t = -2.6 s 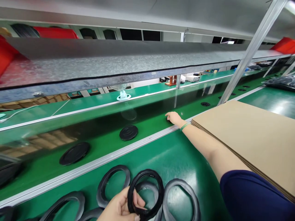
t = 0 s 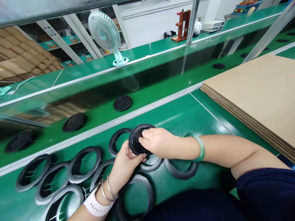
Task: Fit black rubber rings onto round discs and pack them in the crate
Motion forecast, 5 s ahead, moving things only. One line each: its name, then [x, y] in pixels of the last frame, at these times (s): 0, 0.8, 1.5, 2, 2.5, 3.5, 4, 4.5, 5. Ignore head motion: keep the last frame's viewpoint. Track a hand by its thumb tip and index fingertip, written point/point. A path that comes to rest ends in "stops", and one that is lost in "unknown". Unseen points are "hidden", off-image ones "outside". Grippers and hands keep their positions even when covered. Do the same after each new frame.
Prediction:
small black ring: [142, 140] [135, 142] [136, 148] [150, 86] [156, 87] [143, 95] stops
round black disc: [142, 140] [135, 142] [136, 148] [150, 86] [156, 86] [143, 95] stops
left hand: [148, 153]/[138, 144] [145, 154]/[131, 140] [135, 146]/[134, 141] [135, 147]/[132, 138] [139, 153]/[138, 143] [89, 164]/[93, 155] [89, 163]/[93, 154] [88, 166]/[91, 152] [89, 156]/[90, 142]
right hand: [143, 143]/[145, 143] [140, 134]/[135, 124] [139, 148]/[138, 134] [151, 98]/[150, 90] [155, 102]/[155, 91] [169, 114]/[166, 107] [132, 197]/[115, 194] outside [166, 110]/[161, 113]

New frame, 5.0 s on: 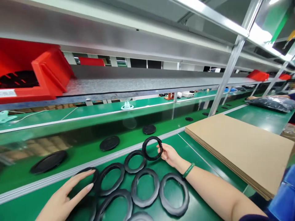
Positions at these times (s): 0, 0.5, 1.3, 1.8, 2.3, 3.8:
small black ring: [152, 149] [150, 157] [141, 176] stops
left hand: [91, 183]/[94, 170] [131, 174]/[134, 163] [137, 190]/[136, 185] stops
right hand: [162, 144]/[158, 147] [158, 148]/[154, 153] [152, 163]/[147, 162] [152, 163]/[148, 163] [154, 160]/[148, 153] [153, 163]/[148, 161]

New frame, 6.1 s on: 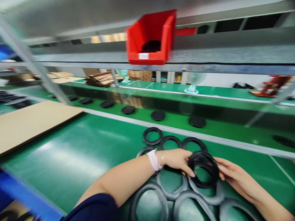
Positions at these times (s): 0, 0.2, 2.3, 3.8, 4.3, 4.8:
small black ring: [203, 169] [203, 168] [205, 161] [201, 152] stops
round black disc: [284, 142] [284, 142] [284, 142] [222, 147] [216, 152] [214, 153]
left hand: [198, 183]/[196, 170] [199, 177]/[198, 168] [204, 173]/[194, 155] [198, 166]/[194, 152] [200, 165]/[192, 149] [201, 167]/[193, 151]
right hand: [218, 166]/[210, 159] [220, 165]/[209, 157] [256, 142]/[252, 139] [214, 150]/[211, 149] [203, 156]/[203, 156] [202, 155]/[201, 156]

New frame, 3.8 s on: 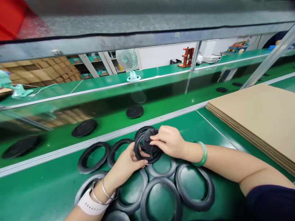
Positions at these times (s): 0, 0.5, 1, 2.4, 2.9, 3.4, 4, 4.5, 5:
small black ring: [148, 146] [140, 150] [141, 151] [144, 152] [144, 153] [166, 104] stops
round black disc: [149, 141] [144, 149] [144, 150] [145, 152] [144, 152] [166, 103] stops
small black ring: [145, 136] [145, 136] [145, 136] [145, 136] [145, 136] [145, 136] [144, 147] [144, 146] [141, 144]
left hand: [149, 161]/[144, 149] [151, 160]/[142, 146] [151, 161]/[143, 148] [147, 155]/[143, 142] [145, 152]/[142, 144] [139, 149]/[137, 135] [149, 160]/[148, 151] [146, 153]/[146, 154] [142, 149]/[145, 151]
right hand: [153, 140]/[152, 139] [149, 150]/[150, 149] [148, 150]/[150, 149] [150, 141]/[153, 138] [147, 156]/[149, 142] [167, 111]/[166, 104] [164, 123]/[160, 118] stops

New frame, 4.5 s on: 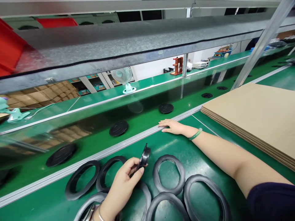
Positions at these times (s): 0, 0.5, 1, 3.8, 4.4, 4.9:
small black ring: [142, 160] [139, 157] [143, 160] [149, 167] stops
left hand: [145, 167]/[145, 168] [140, 163]/[144, 164] [146, 166]/[147, 166] [150, 197]/[151, 183] stops
right hand: [161, 132]/[157, 126] [162, 131]/[158, 126] [166, 121]/[166, 114] unknown

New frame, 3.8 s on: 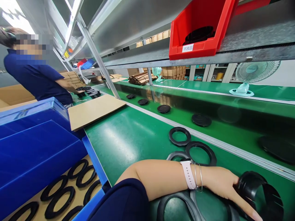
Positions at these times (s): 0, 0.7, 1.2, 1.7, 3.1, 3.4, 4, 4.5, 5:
small black ring: [259, 198] [259, 198] [260, 199] [256, 194] hidden hidden hidden [261, 196] [246, 176]
round black disc: outside outside outside outside outside outside outside outside [243, 167]
left hand: outside/[255, 214] outside/[254, 215] outside/[253, 214] outside/[250, 209] unknown

